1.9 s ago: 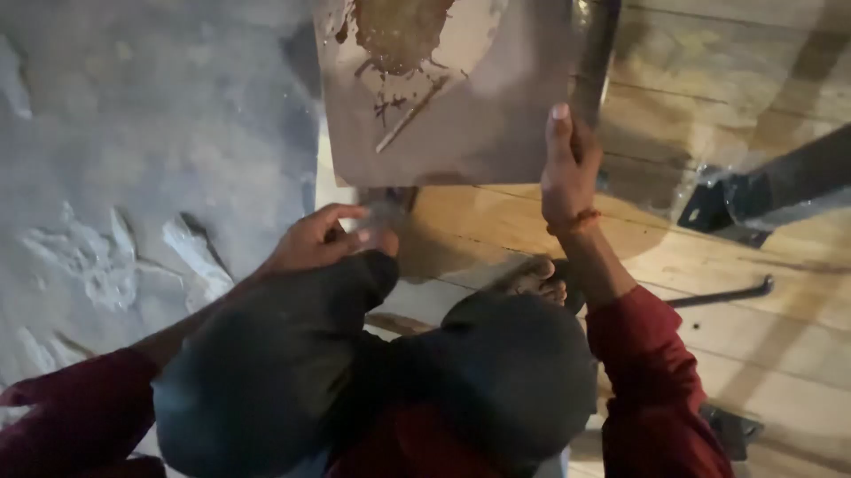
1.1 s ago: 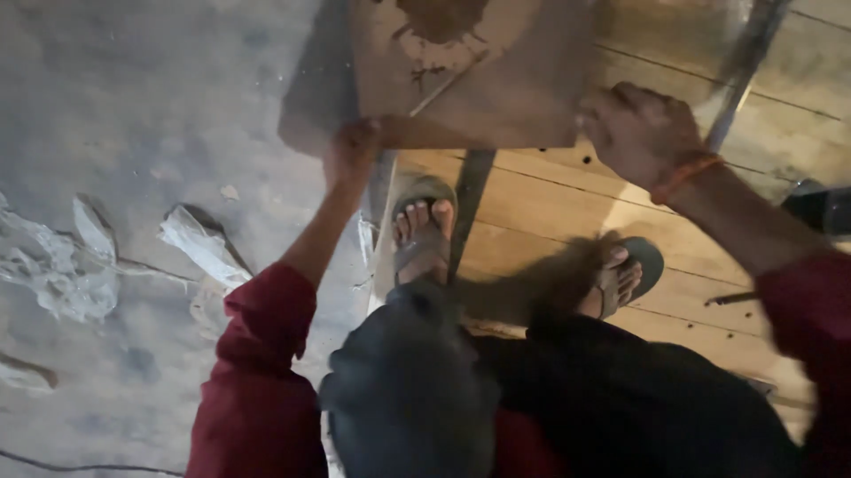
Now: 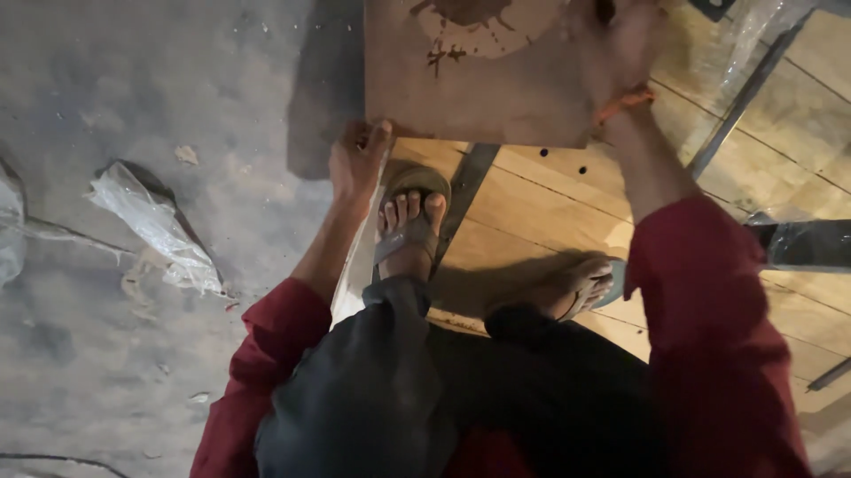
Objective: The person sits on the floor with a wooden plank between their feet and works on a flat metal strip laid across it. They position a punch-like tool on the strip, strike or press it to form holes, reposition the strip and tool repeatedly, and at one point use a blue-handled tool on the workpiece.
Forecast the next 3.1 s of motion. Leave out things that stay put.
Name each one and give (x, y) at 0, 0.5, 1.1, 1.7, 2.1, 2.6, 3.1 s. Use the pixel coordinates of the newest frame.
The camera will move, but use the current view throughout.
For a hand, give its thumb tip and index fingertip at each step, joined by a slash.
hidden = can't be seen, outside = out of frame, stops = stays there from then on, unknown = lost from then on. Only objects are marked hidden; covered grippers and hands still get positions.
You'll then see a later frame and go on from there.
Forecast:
brown square board with glue patch: (481, 61) (474, 66) (476, 65) (476, 67) (475, 70) (471, 80) (476, 101)
right hand: (575, 2)/(588, 1) (542, 14)/(550, 21) (541, 18)/(535, 6) (568, 7)/(565, 17) (578, 20)/(572, 16) (591, 29)/(598, 21) (737, 100)/(722, 119)

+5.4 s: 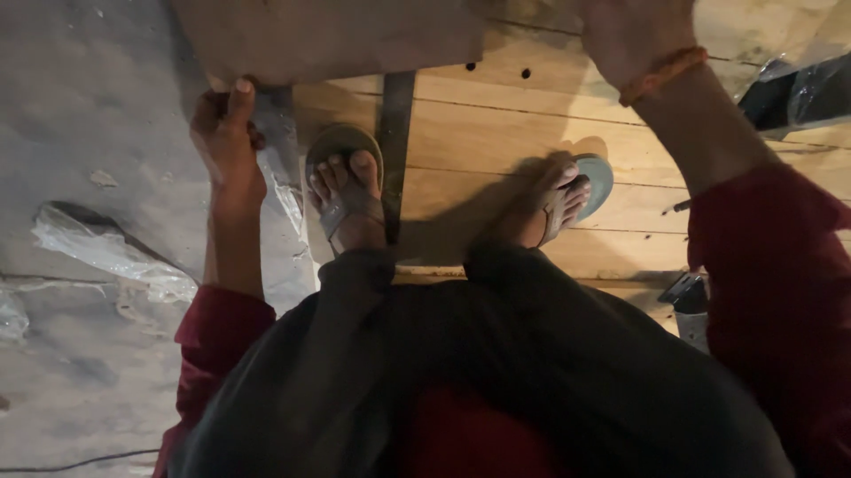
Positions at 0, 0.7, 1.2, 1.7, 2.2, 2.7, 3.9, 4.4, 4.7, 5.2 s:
brown square board with glue patch: (332, 35) (317, 28) outside outside outside outside (318, 6) (274, 0) (259, 35) (259, 35)
thin wooden stick: hidden outside hidden hidden hidden hidden hidden (573, 86) (554, 84) (546, 79)
left hand: (243, 82)/(242, 95) (248, 91)/(239, 84) (279, 90)/(279, 100) (286, 86)/(283, 99) (288, 87)/(289, 100) (289, 86)/(286, 101) (259, 74)/(262, 71) (264, 22)/(267, 28) (283, 49)/(266, 41) (297, 61)/(279, 51)
right hand: (581, 22)/(586, 21) outside outside outside outside outside outside (597, 105)/(598, 88) (580, 96)/(579, 86) (568, 91)/(564, 86)

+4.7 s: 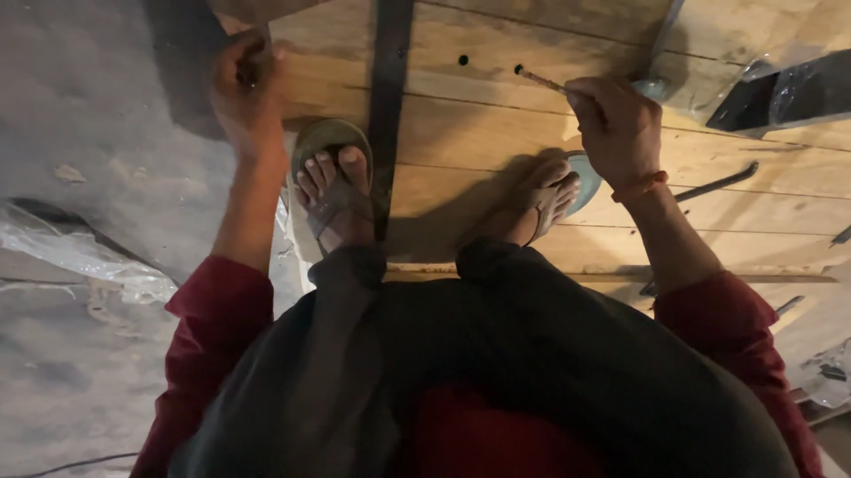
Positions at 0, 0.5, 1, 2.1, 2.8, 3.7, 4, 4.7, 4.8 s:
thin wooden stick: (548, 84) (540, 79) (526, 79) (537, 79) (541, 79) (492, 74) (471, 74) (482, 72) (475, 81)
left hand: (274, 50)/(256, 43) (289, 63)/(270, 53) (290, 65)/(272, 55) (287, 63)/(272, 58) (290, 65)/(275, 61) (291, 66)/(276, 61) (295, 65)/(280, 59) stops
right hand: (574, 96)/(573, 86) (563, 91)/(558, 86) (544, 110)/(542, 99) (552, 87)/(553, 90) (558, 89)/(558, 92) (518, 78)/(513, 73) (490, 102)/(478, 79) (508, 95)/(495, 83) (490, 98)/(491, 92)

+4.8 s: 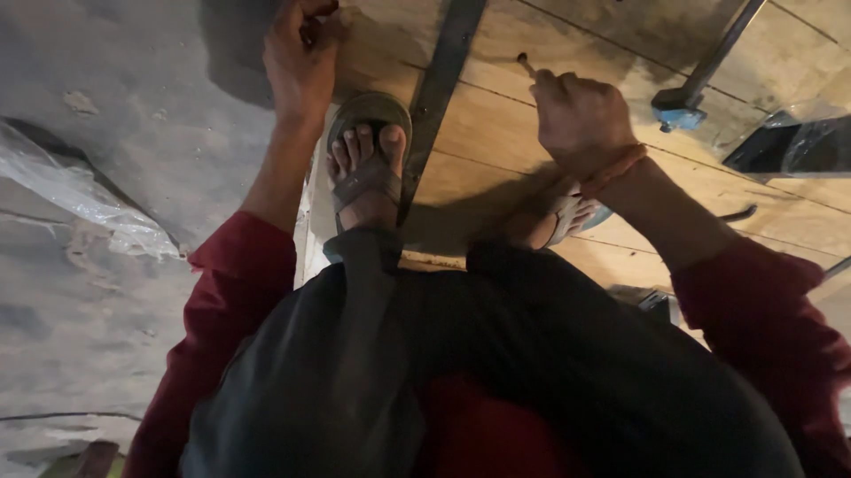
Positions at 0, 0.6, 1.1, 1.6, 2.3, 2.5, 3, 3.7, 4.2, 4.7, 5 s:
thin wooden stick: (531, 70) (522, 55) (536, 45) hidden hidden hidden hidden hidden outside outside outside
left hand: (339, 16)/(327, 5) (322, 23)/(319, 6) (318, 13)/outside outside outside outside/(311, 3) outside outside outside (459, 95)/(465, 99) (468, 112)/(471, 109)
right hand: (542, 91)/(544, 85) (537, 92)/(531, 62) (572, 69)/(560, 53) outside outside outside outside outside outside outside outside

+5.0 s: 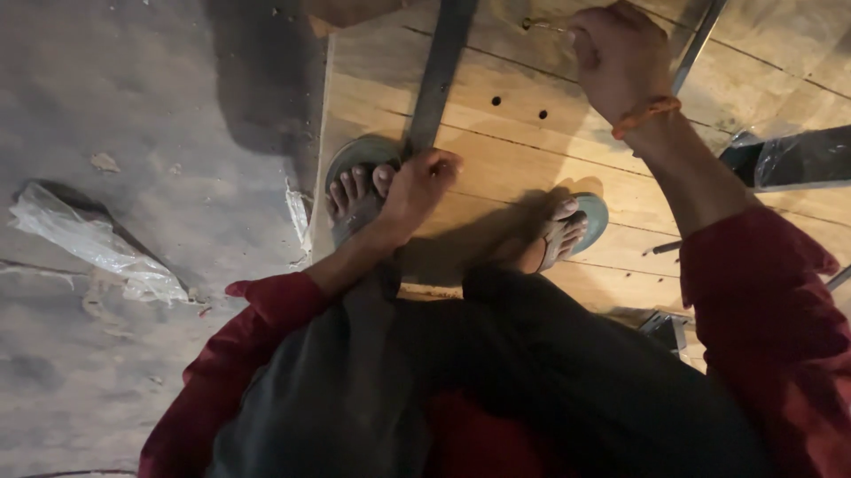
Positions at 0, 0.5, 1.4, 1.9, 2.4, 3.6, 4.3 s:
thin wooden stick: (552, 25) hidden hidden outside hidden hidden hidden
left hand: (455, 169)/(457, 165) (469, 192)/(464, 188) (487, 208)/(474, 216) (479, 198)/(479, 194) (451, 170)/(439, 184) (466, 169)/(472, 173) (467, 166)/(468, 172)
right hand: (586, 37)/(577, 32) (562, 53)/(556, 30) (566, 32)/(566, 13) outside outside (556, 30)/(557, 16) (556, 49)/(552, 40)

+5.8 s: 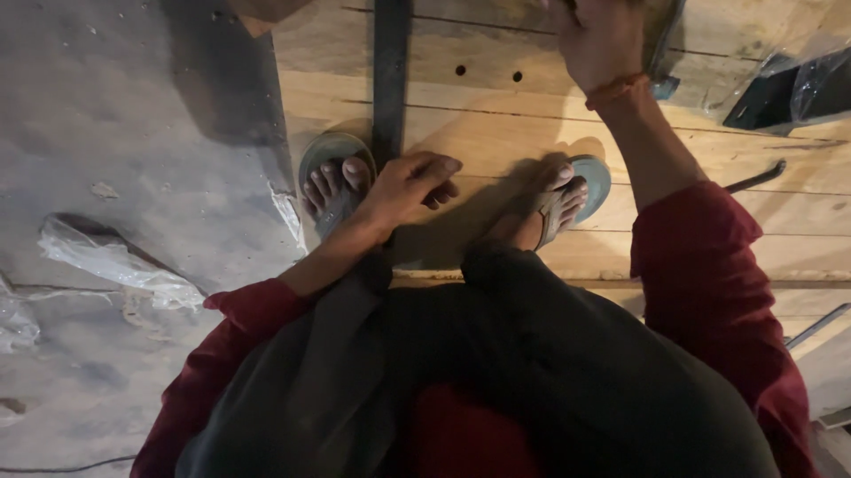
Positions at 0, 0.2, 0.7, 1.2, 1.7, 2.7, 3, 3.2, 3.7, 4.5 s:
small dark wooden peg: hidden hidden (452, 161) (466, 150) (474, 140) (513, 69) (515, 69) (515, 68) (514, 68) hidden
small dark wooden peg: hidden hidden hidden hidden hidden hidden hidden hidden (446, 150) (465, 69)
left hand: (450, 166)/(456, 170) (443, 164)/(456, 154) (437, 148)/(441, 150) (449, 153)/(461, 168) (455, 158)/(464, 164) (455, 164)/(457, 170) (455, 163)/(458, 169) (457, 163)/(456, 171) (438, 147)/(449, 153) (444, 159)/(457, 154)
right hand: outside/(557, 2) (566, 11)/(560, 16) (520, 86)/(522, 72) (474, 150)/(473, 135) (482, 142)/(474, 131) (524, 78)/(513, 66) (524, 82)/(513, 67) (524, 81)/(515, 65) (503, 106)/(509, 76) (477, 80)/(472, 63)

